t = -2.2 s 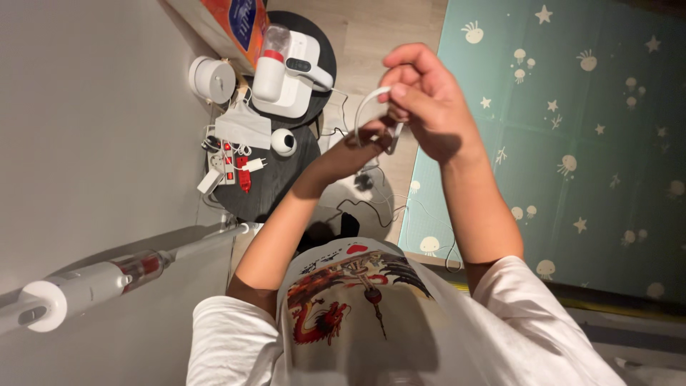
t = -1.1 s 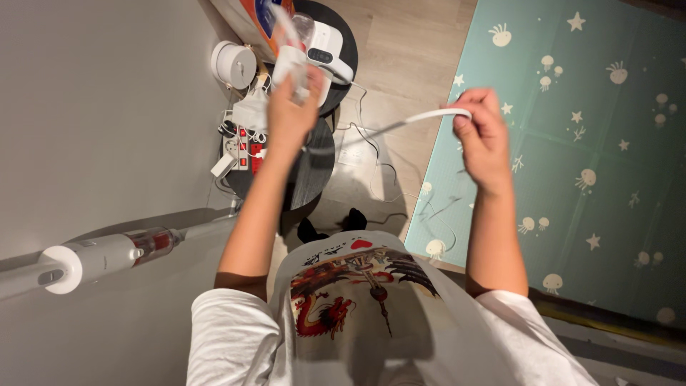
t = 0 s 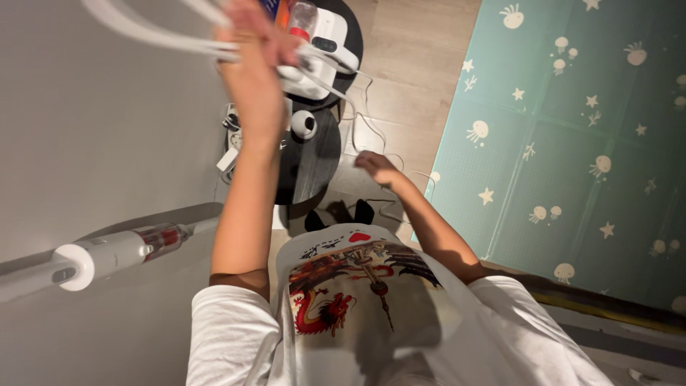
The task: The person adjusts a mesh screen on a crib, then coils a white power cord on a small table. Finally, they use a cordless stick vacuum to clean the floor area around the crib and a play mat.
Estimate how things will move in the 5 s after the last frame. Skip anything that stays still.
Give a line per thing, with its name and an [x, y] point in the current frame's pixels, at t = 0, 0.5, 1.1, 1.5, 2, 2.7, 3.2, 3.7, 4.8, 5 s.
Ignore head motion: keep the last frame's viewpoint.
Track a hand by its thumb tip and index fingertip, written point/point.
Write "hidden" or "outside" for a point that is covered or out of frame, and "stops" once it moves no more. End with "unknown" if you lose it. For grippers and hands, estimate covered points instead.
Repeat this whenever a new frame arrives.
white power cord: [241, 48] [290, 74] [359, 90] [286, 69] [225, 75] [321, 78] [144, 103] [327, 117] [140, 107] [269, 99]
left hand: [235, 18]/[265, 33] [313, 76]/[317, 84] [381, 108]/[391, 109] [295, 55]/[319, 60] [248, 75]/[246, 71] [350, 92]/[357, 118] [165, 75]/[182, 81] [352, 175]/[340, 108] [167, 83]/[181, 97] [300, 119]/[299, 122]
right hand: [357, 162]/[353, 165] [455, 98]/[460, 88] [380, 55]/[387, 46] [338, 129]/[323, 128] [422, 109]/[429, 100] [411, 79]/[390, 60] [400, 128]/[399, 132] [341, 108]/[344, 104] [413, 134]/[414, 130] [413, 108]/[418, 106]

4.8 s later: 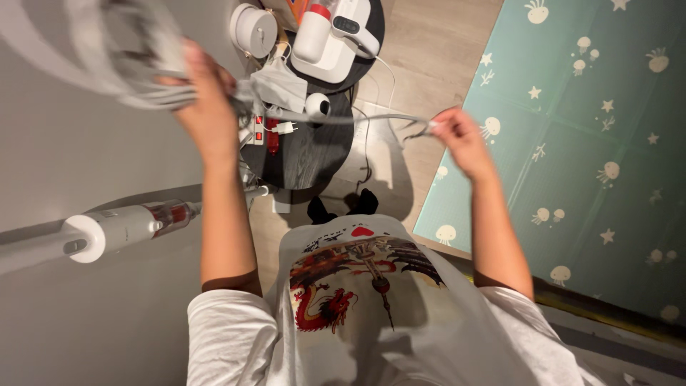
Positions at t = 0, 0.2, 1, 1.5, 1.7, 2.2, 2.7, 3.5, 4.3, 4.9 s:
white power cord: [161, 77] [295, 79] [288, 89] [204, 97] [247, 94] [332, 66] [336, 75] [296, 81] [334, 78] [319, 72]
left hand: [193, 54]/[205, 70] [323, 102]/[322, 105] [317, 95]/[334, 97] [227, 83]/[229, 77] [267, 88]/[265, 84] [353, 65]/[351, 70] [366, 63]/[362, 60] [340, 56]/[329, 59] [366, 82]/[362, 66] [344, 74]/[333, 69]
right hand: [434, 127]/[436, 123] [447, 100]/[452, 97] [389, 98]/[362, 76] [376, 104]/[370, 100] [393, 78]/[389, 74] [392, 45]/[390, 36] [377, 79]/[386, 93] [370, 124]/[365, 110] [374, 105]/[376, 123] [395, 94]/[395, 68]

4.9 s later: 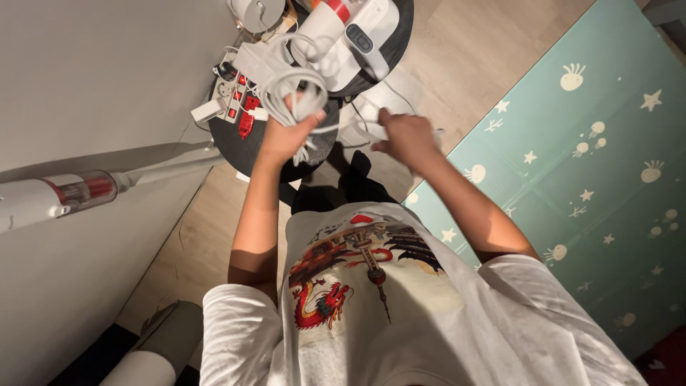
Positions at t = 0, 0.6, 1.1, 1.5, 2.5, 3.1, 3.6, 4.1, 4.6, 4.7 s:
white power cord: [297, 99] [341, 96] [303, 83] [354, 100] [351, 100] [336, 101] [338, 104] [341, 109] [357, 114] [356, 115]
left hand: [320, 116]/[313, 103] [361, 110]/[362, 97] [321, 91]/[319, 88] [365, 109]/[364, 104] [359, 85]/[356, 100] [332, 73]/[336, 88] [342, 79]/[345, 90] [350, 81]/[351, 92] [369, 98]/[366, 111] [367, 98]/[362, 111]
right hand: [371, 150]/[382, 123] [376, 114]/[368, 105] [401, 97]/[396, 93] [374, 113]/[368, 106] [390, 116]/[371, 130] [389, 150]/[383, 154] [384, 145]/[378, 145] [363, 164]/[356, 163] [366, 142]/[365, 140] [372, 141]/[372, 135]

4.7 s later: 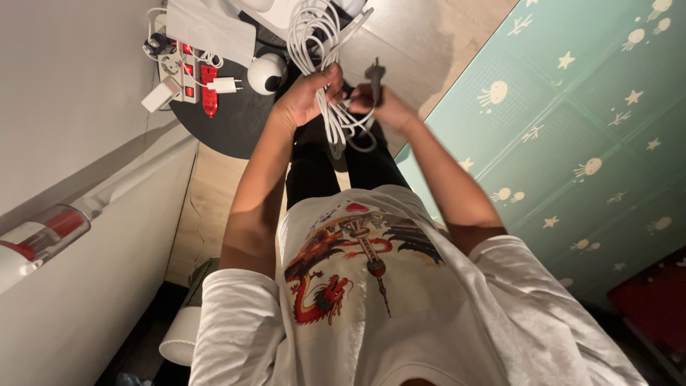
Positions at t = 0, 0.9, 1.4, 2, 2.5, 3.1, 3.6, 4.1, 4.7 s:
white power cord: [326, 84] [323, 79] [308, 70] [359, 79] [339, 74] [352, 86] [362, 86] [345, 85] [354, 96]
left hand: [333, 66]/[331, 84] [334, 71]/[332, 84] [318, 58]/[322, 76] [370, 93]/[372, 103] [354, 61]/[360, 77] [369, 71]/[366, 80] [379, 79]/[360, 89] [360, 79]/[349, 93] [363, 100]/[364, 103]
right hand: [353, 109]/[353, 100] [348, 103]/[353, 100] [350, 111]/[351, 108] [330, 99]/[321, 90] [375, 81]/[363, 91] [350, 124]/[347, 104] [356, 120]/[355, 114] [341, 149]/[351, 138] [381, 112]/[377, 111]

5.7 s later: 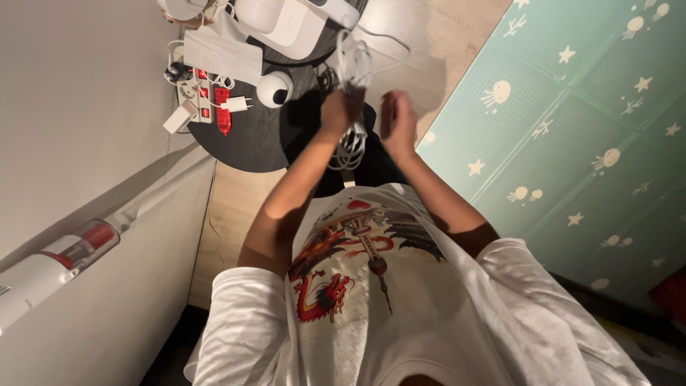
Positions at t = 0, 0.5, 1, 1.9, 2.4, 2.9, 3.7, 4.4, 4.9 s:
white power cord: [352, 99] [350, 88] [378, 91] [379, 100] [379, 101] [377, 103] [365, 59] outside outside
left hand: [363, 90]/[358, 100] [367, 92]/[367, 100] [389, 98]/[388, 101] [389, 94]/[385, 106] [386, 99]/[387, 103] [380, 106]/[382, 109] [349, 89]/[351, 77] [271, 115]/[274, 108] [257, 137]/[260, 129]
right hand: [379, 110]/[381, 109] [358, 138]/[355, 126] [398, 126]/[400, 124] [399, 122]/[399, 121] [398, 92]/[397, 95] [387, 101]/[388, 98] [356, 80]/[358, 73] outside [242, 62]/[236, 53]

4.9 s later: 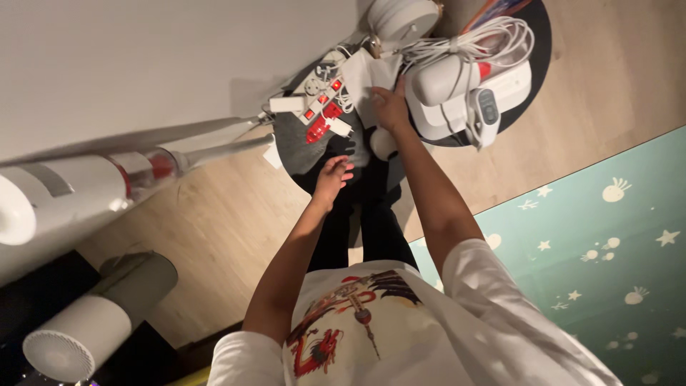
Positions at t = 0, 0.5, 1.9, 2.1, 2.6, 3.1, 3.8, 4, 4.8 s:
white cordless stick vacuum: [113, 180] [113, 180] [106, 176] [101, 174] [100, 218] [207, 228] [322, 227] [332, 240] [329, 269]
white tissue sheet: [370, 77] [378, 149] hidden hidden hidden hidden hidden hidden hidden
left hand: [344, 165]/[347, 159] [366, 150]/[359, 120] [156, 134]/[107, 175] [161, 143]/[109, 165] [180, 209]/[102, 193] [232, 244]/[187, 222] [308, 257]/[295, 228] [314, 239]/[311, 229] [320, 249]/[316, 241]
right hand: [375, 99]/[375, 88] [397, 155]/[411, 127] [39, 175]/outside outside [14, 233]/[0, 203] [238, 202]/[217, 164] [365, 208]/[361, 200] [366, 238]/[369, 228] [351, 296]/[358, 286]

